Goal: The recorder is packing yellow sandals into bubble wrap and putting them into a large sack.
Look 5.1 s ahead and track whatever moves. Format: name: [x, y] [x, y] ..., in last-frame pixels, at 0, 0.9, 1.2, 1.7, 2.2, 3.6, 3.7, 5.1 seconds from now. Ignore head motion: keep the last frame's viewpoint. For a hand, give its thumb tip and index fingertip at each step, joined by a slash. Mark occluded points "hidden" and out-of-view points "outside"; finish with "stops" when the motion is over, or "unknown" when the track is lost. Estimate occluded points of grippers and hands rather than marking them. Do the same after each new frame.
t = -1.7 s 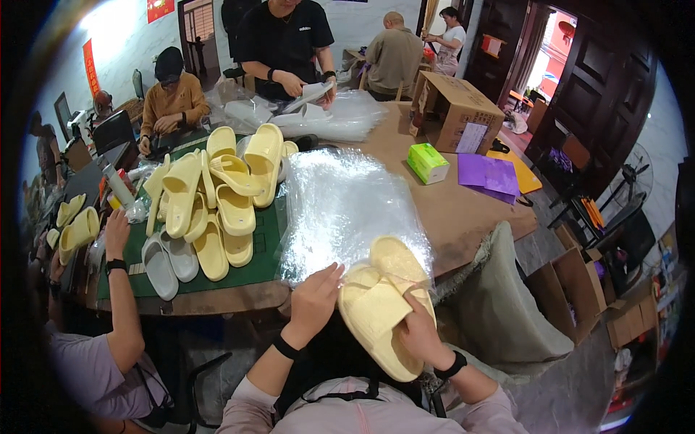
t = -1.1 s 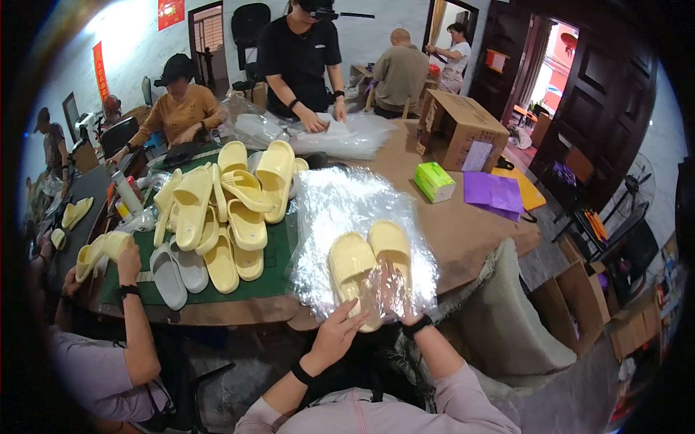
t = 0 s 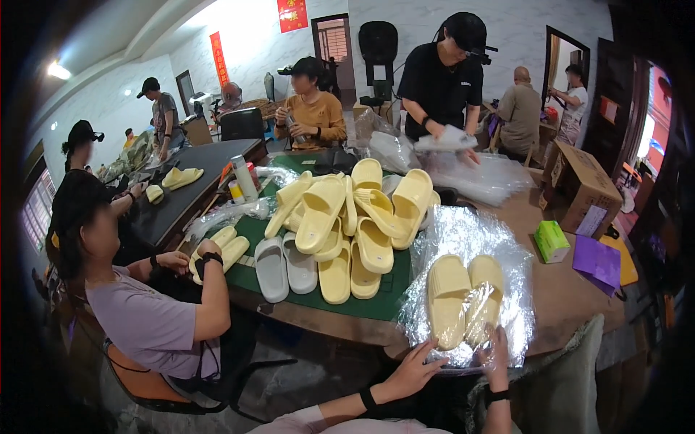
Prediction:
pair of yellow sandals: [465, 301] [465, 289] [462, 289] [461, 291] [462, 308] [527, 401] [527, 400] hidden
clear plastic bag: [467, 291] [467, 286] [464, 286] [462, 286] [461, 301] [522, 399] [523, 399] hidden
left hand: [438, 369]/[449, 356] [443, 375]/[457, 361] [450, 373]/[464, 360] [451, 358]/[457, 347] [461, 376]/[471, 365] [434, 362]/[442, 337] [434, 362]/[442, 337] [311, 249]/[297, 240]
right hand: [481, 350]/[490, 326] [453, 340]/[479, 316] [457, 339]/[481, 314] [457, 386]/[471, 363] [461, 361]/[482, 330] [542, 416]/[550, 408] [542, 416]/[550, 410] [439, 346]/[448, 327]

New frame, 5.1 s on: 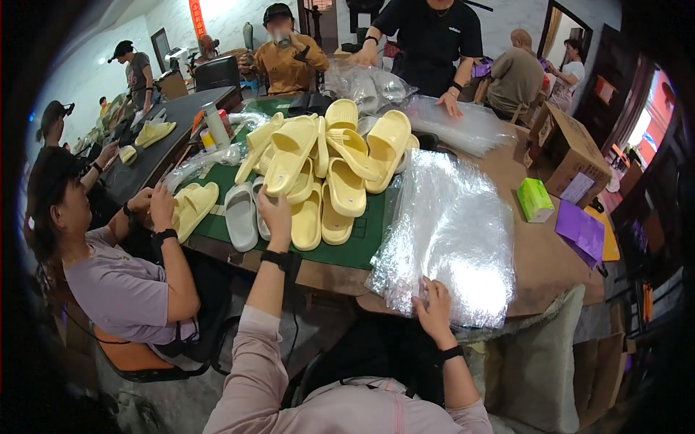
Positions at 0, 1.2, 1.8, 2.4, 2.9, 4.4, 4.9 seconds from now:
pair of yellow sandals: [290, 154] [278, 120] [425, 166] [443, 248] [444, 256] [456, 264] [478, 288]
left hand: [286, 193]/[272, 184] [261, 169]/[252, 159] [365, 234]/[350, 200] [427, 267]/[419, 257] [447, 293]/[442, 292] [424, 305]/[419, 275] [438, 313]/[446, 293]
right hand: [417, 299]/[427, 280] [414, 300]/[423, 284] [417, 301]/[426, 284] [421, 301]/[431, 283] [467, 287]/[469, 278] [454, 265]/[461, 261] [484, 306]/[493, 290]

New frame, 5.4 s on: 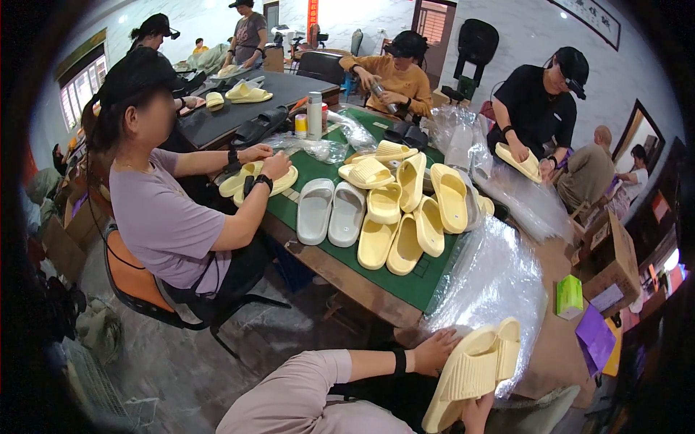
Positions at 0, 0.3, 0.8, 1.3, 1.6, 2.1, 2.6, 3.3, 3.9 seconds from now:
pair of yellow sandals: [476, 369] [484, 350] [483, 343] [473, 335] [468, 329] [491, 354] [494, 358] [485, 376] [467, 369]
left hand: [448, 368]/[463, 347] [444, 356]/[450, 344] [430, 361]/[445, 348] [421, 351]/[439, 344] [429, 351]/[446, 341] [431, 352]/[437, 344] [434, 348]/[439, 343] [436, 354]/[445, 345] [445, 332]/[443, 325]
right hand: [469, 388]/[479, 374] [479, 368]/[486, 355] [472, 358]/[479, 356] [459, 356]/[470, 350] [458, 354]/[469, 348] [477, 377]/[490, 365] [482, 379]/[494, 368] [478, 389]/[492, 377] [457, 387]/[472, 368]

